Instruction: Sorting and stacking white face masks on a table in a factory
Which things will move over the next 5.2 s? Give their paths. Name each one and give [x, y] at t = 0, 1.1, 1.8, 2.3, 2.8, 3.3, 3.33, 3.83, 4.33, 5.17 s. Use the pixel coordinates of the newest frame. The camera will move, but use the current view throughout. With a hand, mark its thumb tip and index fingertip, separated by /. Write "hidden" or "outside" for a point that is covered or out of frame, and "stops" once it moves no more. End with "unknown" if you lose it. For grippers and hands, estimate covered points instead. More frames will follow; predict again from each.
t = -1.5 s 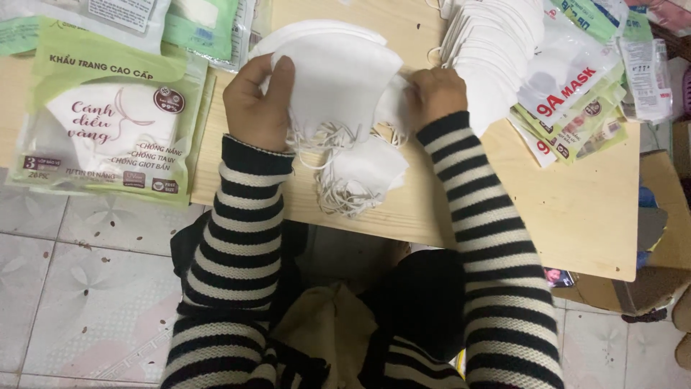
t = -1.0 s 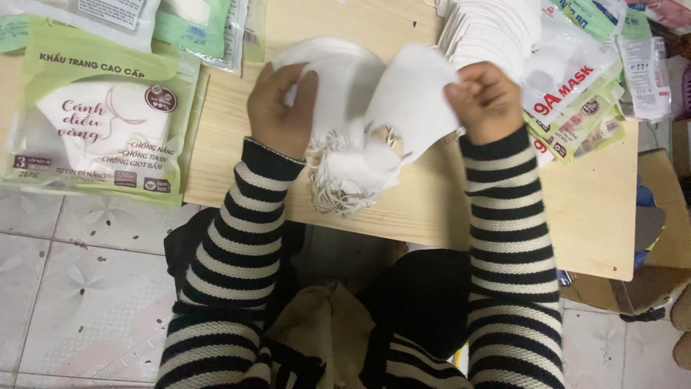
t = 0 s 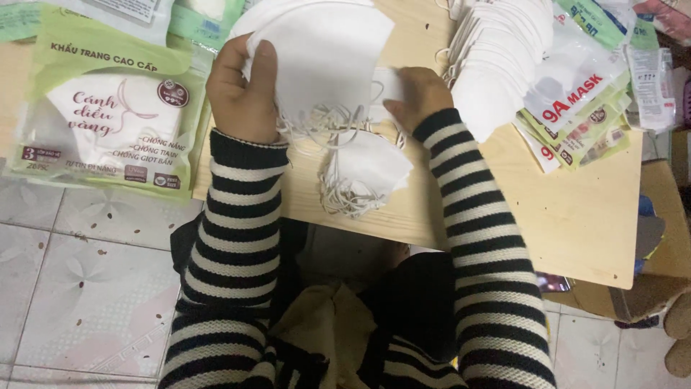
stack of white face masks: [322, 59] [327, 68] [375, 111] [393, 133] [397, 139] [386, 117] [385, 117] [397, 155] [388, 158] [343, 164]
white face mask: [326, 63] [331, 72] [380, 115] hidden hidden hidden hidden hidden hidden hidden
white face mask: [384, 95] [452, 127] [444, 156] [447, 158] [450, 159] [452, 160] [452, 161] [482, 140] [417, 159] [325, 72]
small bunch of white face masks: hidden hidden [491, 154] [425, 155] [416, 159] [395, 125] [395, 125] hidden hidden hidden
left hand: [265, 43]/[268, 45] [281, 51]/[286, 51] [350, 91]/[355, 88] [384, 117]/[386, 117] [394, 123]/[395, 120] [349, 97]/[354, 78] [349, 97]/[352, 71] [379, 142]/[388, 127] [396, 139]/[392, 139] [282, 80]/[280, 74]
right hand: [384, 99]/[399, 72] [486, 105]/[492, 106] [515, 127]/[526, 127] [452, 127]/[457, 123] [443, 132]/[448, 130] [469, 142]/[484, 135] [467, 148]/[484, 141] [506, 139]/[511, 133] [442, 152]/[442, 148] [366, 161]/[392, 112]

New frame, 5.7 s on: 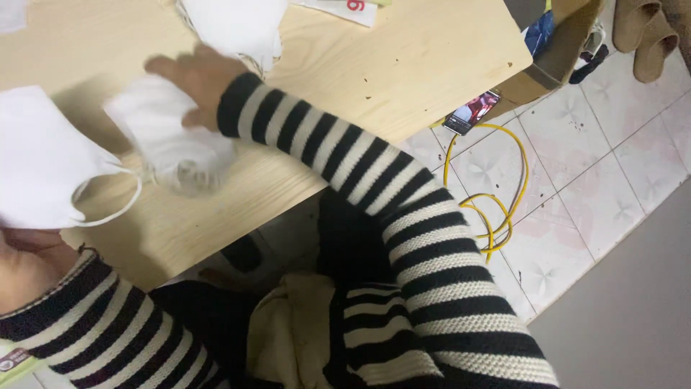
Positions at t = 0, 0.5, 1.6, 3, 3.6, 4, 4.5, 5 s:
stack of white face masks: [171, 128] [168, 106] [127, 105] stops
white face mask: [45, 160] [79, 158] [83, 179] hidden hidden hidden hidden hidden
white face mask: hidden hidden hidden [163, 173] outside [19, 196] [50, 200] hidden
white face mask: hidden hidden hidden hidden [157, 98] [171, 91] [163, 149] [21, 196]
left hand: outside [19, 189]/[19, 167] [45, 185]/[65, 174] [42, 177]/[75, 168] outside outside [41, 181]/[36, 168] outside
right hand: [183, 126]/[150, 72] [179, 97]/[182, 71] [168, 125]/[151, 101] [173, 118]/[177, 108] [160, 96]/[163, 65] [187, 89]/[176, 57] [163, 114]/[165, 97] [160, 92]/[161, 62]

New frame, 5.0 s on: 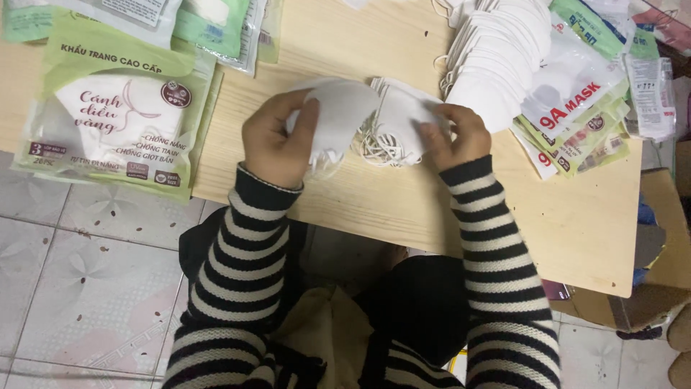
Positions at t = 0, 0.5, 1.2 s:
white face mask: [410, 119] [414, 116] [388, 153]
left hand: [311, 104]/[316, 97] [311, 101]/[316, 93] [352, 121]/[361, 120]
right hand: [419, 120]/[436, 107] [435, 115]/[445, 108] [415, 137]/[421, 128]

